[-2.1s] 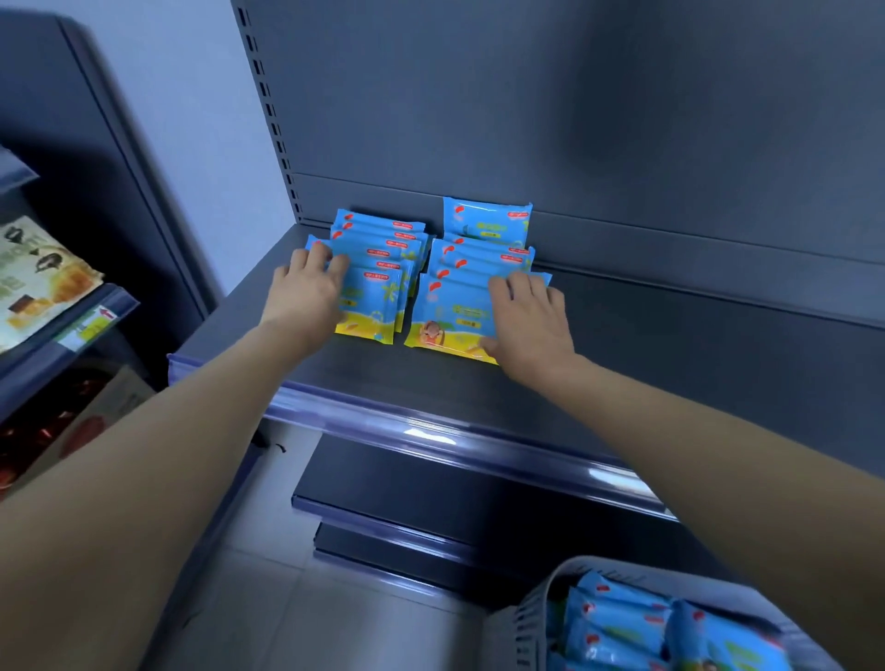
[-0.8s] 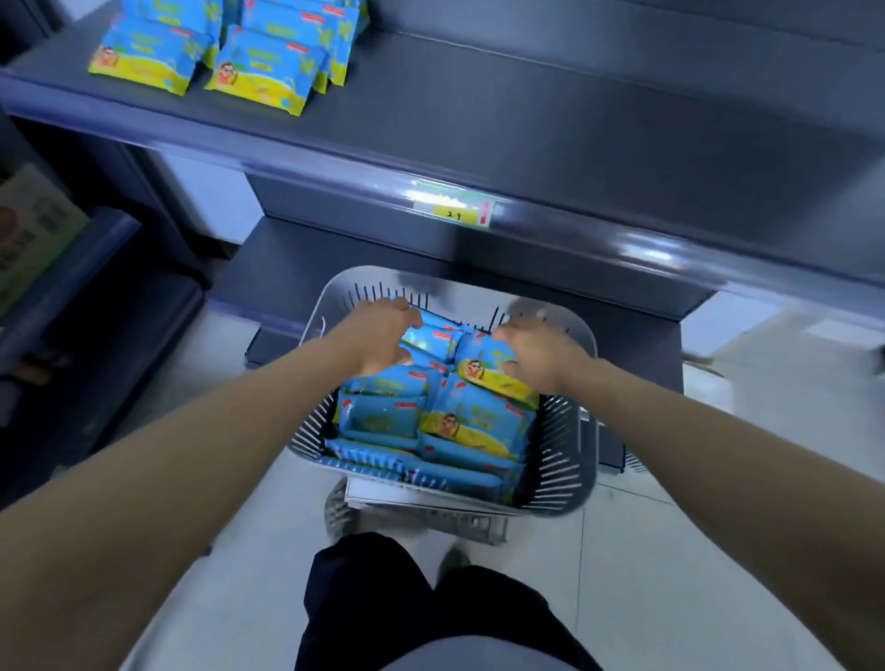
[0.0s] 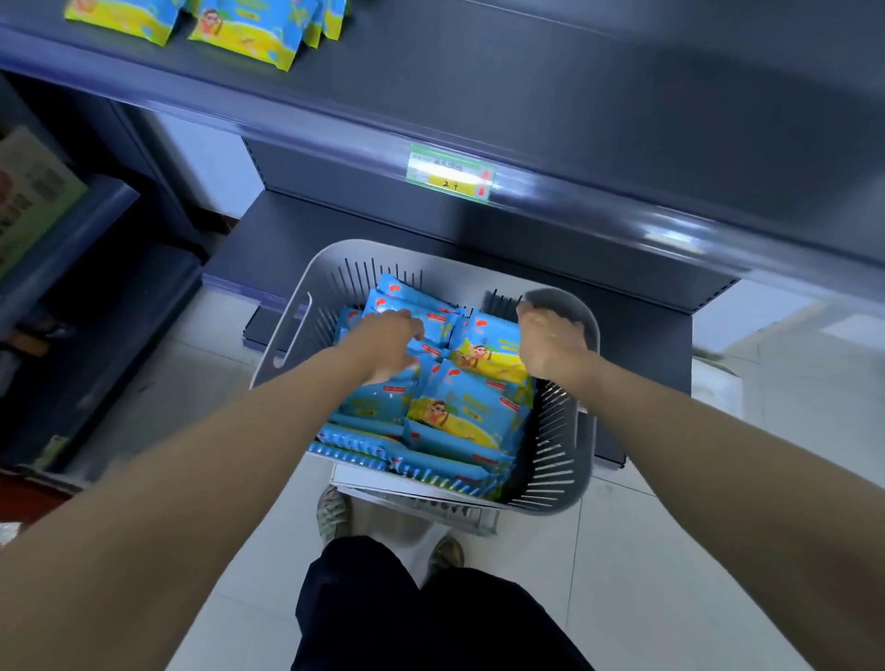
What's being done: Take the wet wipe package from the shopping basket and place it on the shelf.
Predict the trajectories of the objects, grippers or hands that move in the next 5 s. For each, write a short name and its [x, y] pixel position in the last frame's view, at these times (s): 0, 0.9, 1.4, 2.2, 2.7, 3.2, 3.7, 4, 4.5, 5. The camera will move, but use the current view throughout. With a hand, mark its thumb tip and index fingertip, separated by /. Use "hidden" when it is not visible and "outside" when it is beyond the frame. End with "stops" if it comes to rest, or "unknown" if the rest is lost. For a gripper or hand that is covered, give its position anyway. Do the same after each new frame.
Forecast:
blue and yellow wet wipe pack: [491, 349] [460, 131] outside outside hidden hidden hidden hidden hidden hidden
blue and yellow wet wipe pack: [419, 324] [413, 244] [353, 35] [403, 26] outside [417, 6] stops
blue and yellow wet wipe pack: [467, 405] [467, 405] [467, 405] [467, 405] [467, 405] [467, 405] [467, 405] [467, 405] [465, 398] [493, 317]
blue and yellow wet wipe pack: hidden hidden hidden hidden hidden hidden hidden hidden [454, 440] [464, 389]
left hand: [420, 357]/[421, 331] [371, 223]/[376, 203] [306, 10]/outside outside outside outside [387, 181]/[391, 134] [393, 389]/[399, 351] [427, 435]/[434, 409] [430, 372]/[428, 360]
right hand: [536, 344]/[524, 313] [510, 131]/[502, 99] outside outside outside outside [463, 129]/[467, 77] [462, 369]/[463, 346] [483, 403]/[473, 361] [513, 308]/[508, 290]

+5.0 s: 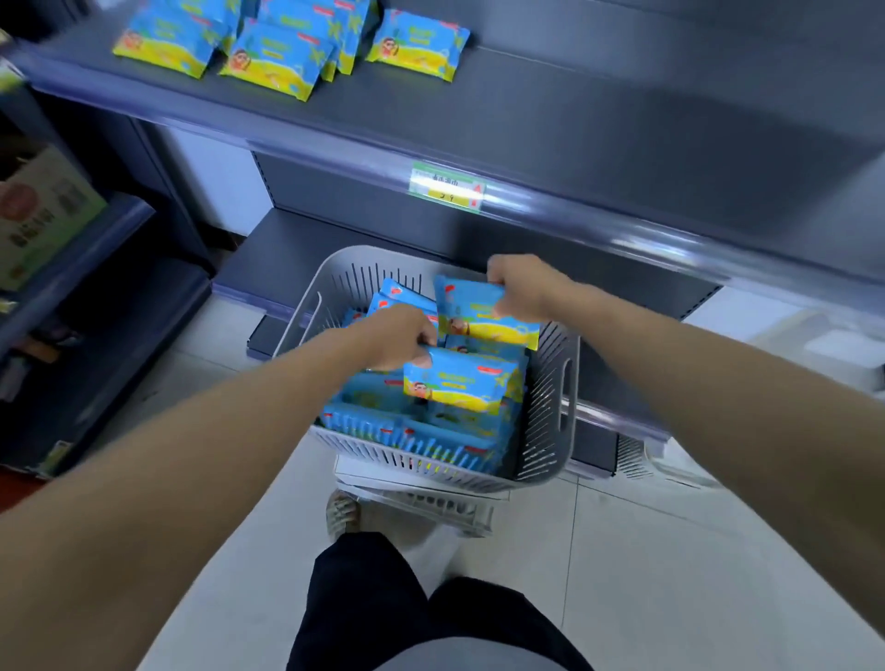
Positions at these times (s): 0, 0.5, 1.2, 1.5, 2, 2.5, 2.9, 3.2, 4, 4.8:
blue and yellow wet wipe pack: [484, 313] [455, 63] [413, 33] [418, 35] [418, 35] [418, 35] hidden hidden hidden hidden
blue and yellow wet wipe pack: [458, 379] [403, 125] [391, 83] [402, 81] [401, 69] stops
blue and yellow wet wipe pack: hidden [479, 349] [479, 349] [479, 349] [479, 349] [479, 349] [479, 349] [479, 349] [473, 354] [438, 68]
blue and yellow wet wipe pack: hidden hidden hidden hidden hidden [390, 357] [390, 357] [390, 357] [387, 360] [353, 74]
left hand: [428, 361]/[425, 352] [364, 90]/[362, 84] [354, 61]/[358, 38] [365, 44]/[372, 20] [382, 48]/[379, 5] [412, 131]/[405, 78] [385, 341]/[391, 306] [377, 342]/[383, 311] [361, 351]/[374, 334] [331, 85]/[324, 47]
right hand: [502, 305]/[497, 289] [474, 55]/[474, 18] [422, 39]/[435, 22] [445, 14]/[450, 1] [457, 5]/outside [463, 121]/[464, 79] [464, 341]/[462, 318] [468, 370]/[469, 350] [475, 383]/[504, 340] [449, 59]/[451, 57]

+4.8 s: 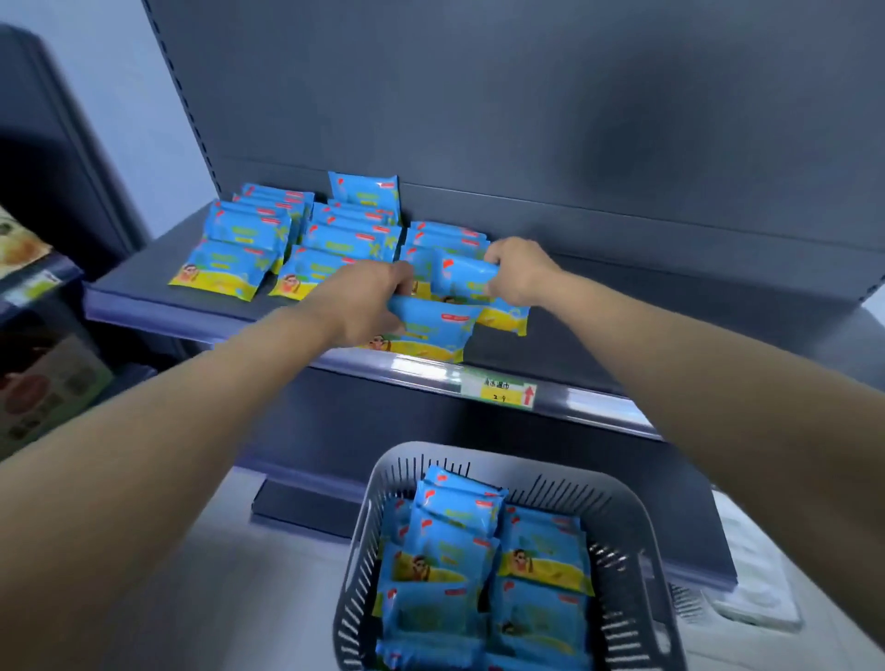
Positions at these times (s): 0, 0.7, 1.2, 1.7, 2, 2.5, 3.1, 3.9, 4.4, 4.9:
blue and yellow wet wipe pack: [484, 292] [442, 252] [443, 272] [443, 272] [443, 272] hidden hidden hidden hidden hidden
blue and yellow wet wipe pack: [427, 328] [416, 284] [425, 303] [425, 303] [425, 303] [425, 303] [425, 303] [425, 303] hidden hidden
blue and yellow wet wipe pack: [545, 556] [545, 556] [545, 556] [545, 556] [545, 556] [545, 556] [540, 558] [504, 322] [411, 301] [411, 299]
blue and yellow wet wipe pack: hidden hidden hidden [438, 615] [438, 615] [448, 604] [445, 597] [422, 371] [297, 274] [326, 282]
left hand: [398, 328]/[395, 302] [403, 285]/[403, 263] [427, 276]/[428, 240] [467, 476]/[464, 436] [441, 585]/[433, 543] [414, 604]/[418, 590] [420, 605]/[416, 582] [397, 365]/[394, 347] [269, 259]/[278, 244] [308, 286]/[310, 247]
right hand: [493, 285]/[495, 283] [473, 246]/[468, 234] [484, 266]/[479, 237] [526, 468]/[512, 433] [531, 565]/[523, 536] [558, 588]/[557, 592] [552, 576]/[555, 522] [519, 318]/[501, 284] [417, 291]/[406, 269] [422, 295]/[436, 263]

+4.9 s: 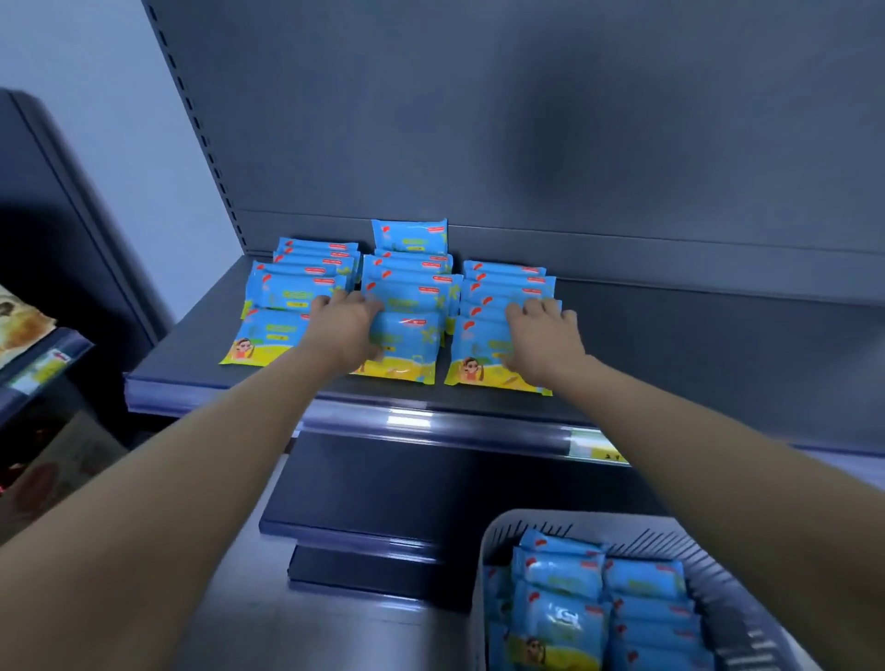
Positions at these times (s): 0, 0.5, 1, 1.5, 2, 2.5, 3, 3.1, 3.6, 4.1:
blue and yellow wet wipe pack: [401, 346] [401, 365] [401, 365] [401, 365] [401, 365] [401, 365] hidden hidden hidden hidden
blue and yellow wet wipe pack: hidden outside outside outside [663, 666] [630, 443] [385, 354] [382, 361] [381, 339] [387, 354]
blue and yellow wet wipe pack: [556, 629] [556, 629] [556, 629] [567, 635] [586, 637] [561, 471] [257, 344] [253, 343] [280, 321] [280, 349]
left hand: [381, 353]/[376, 308] [415, 362]/[405, 312] [559, 559]/[564, 517] [555, 618]/[551, 578] [562, 623]/[565, 598] [514, 460]/[518, 439] [226, 339]/[226, 317] [227, 341]/[227, 318] [267, 322]/[264, 291] [285, 350]/[275, 291]
right hand: [507, 351]/[516, 314] [534, 368]/[533, 338] [637, 552]/[621, 524] [672, 655]/[662, 631] [684, 667]/[688, 669] [633, 430]/[616, 420] [397, 339]/[385, 313] [384, 351]/[369, 321] [392, 326]/[380, 301] [403, 334]/[397, 306]

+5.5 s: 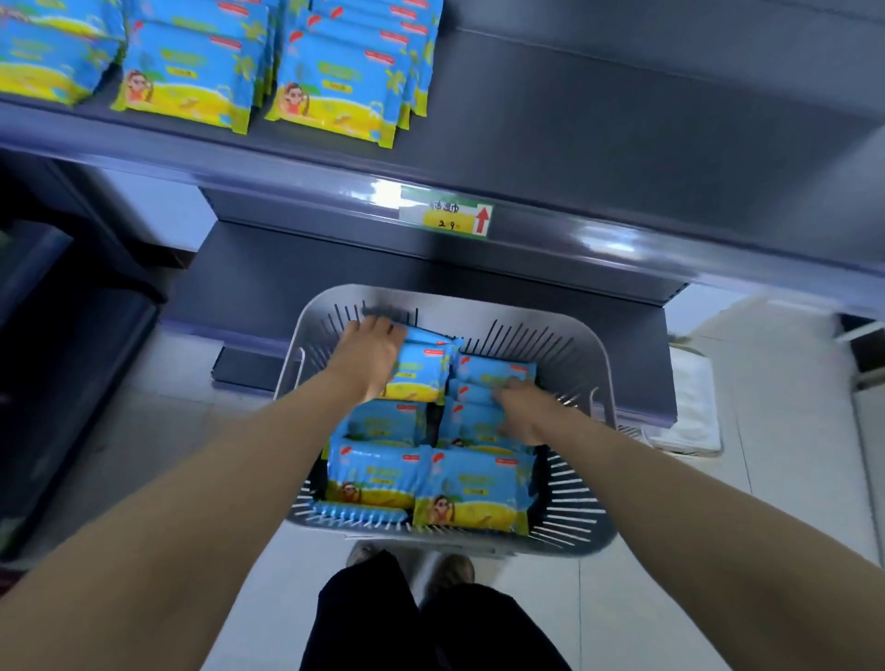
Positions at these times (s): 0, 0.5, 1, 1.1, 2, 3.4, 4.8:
blue and yellow wet wipe pack: [481, 423] [509, 376] [548, 38] [545, 11] [556, 45] hidden hidden
blue and yellow wet wipe pack: [416, 371] [425, 332] [471, 120] [490, 100] [504, 64] [519, 71] [519, 71]
blue and yellow wet wipe pack: hidden hidden [490, 418] [490, 418] [490, 418] [490, 418] [528, 361]
blue and yellow wet wipe pack: [472, 490] [472, 490] [472, 490] [472, 490] [472, 490] [472, 490] [489, 481]
left hand: [390, 368]/[395, 332] [391, 309]/[395, 301] [426, 117]/[419, 94] [443, 98]/[436, 75] [490, 41]/[494, 4] [401, 436]/[398, 402] [466, 453]/[464, 449]
right hand: [501, 422]/[499, 399] [526, 361]/[514, 345] [574, 30]/[577, 13] [563, 4]/outside outside [484, 434]/[482, 408] [562, 355]/[544, 331]

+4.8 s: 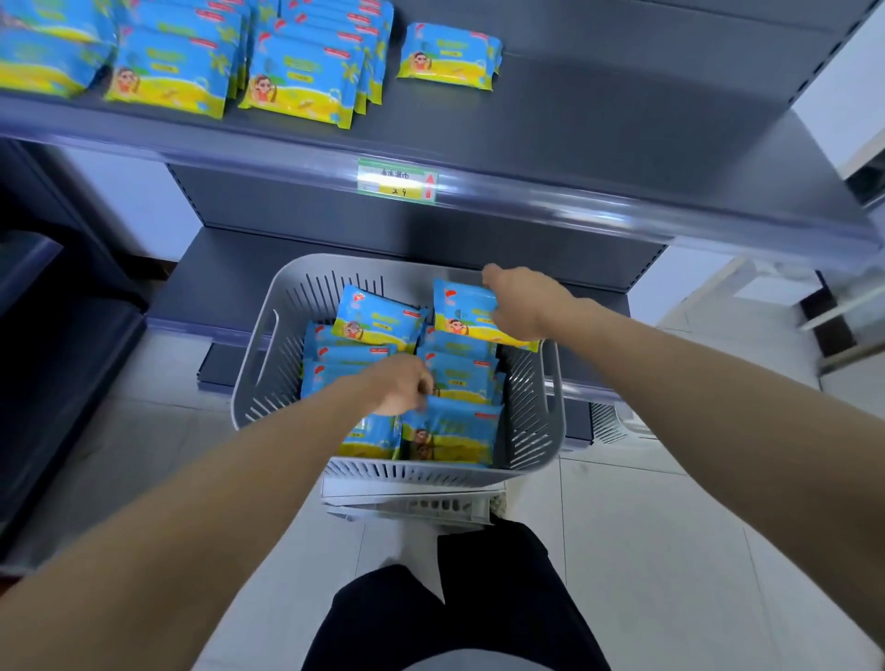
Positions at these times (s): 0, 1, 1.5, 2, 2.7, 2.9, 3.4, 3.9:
blue and yellow wet wipe pack: [480, 315] [464, 58] [456, 37] [459, 45] [459, 45] hidden hidden hidden
blue and yellow wet wipe pack: [451, 429] [439, 90] [447, 89] stops
blue and yellow wet wipe pack: hidden hidden hidden hidden [452, 437] [452, 437] [449, 435] [472, 357]
left hand: [428, 401]/[427, 400] [400, 62]/[418, 55] [430, 75]/[416, 37] [442, 38]/outside [389, 294]/[390, 248] [368, 365]/[373, 326] [363, 408]/[368, 375] [361, 416]/[360, 400]
right hand: [505, 303]/[490, 285] [475, 58]/[476, 42] [480, 21]/[469, 2] [503, 6]/outside [438, 278]/[434, 237] [430, 373]/[429, 358] [455, 447]/[457, 425] [481, 345]/[464, 336]

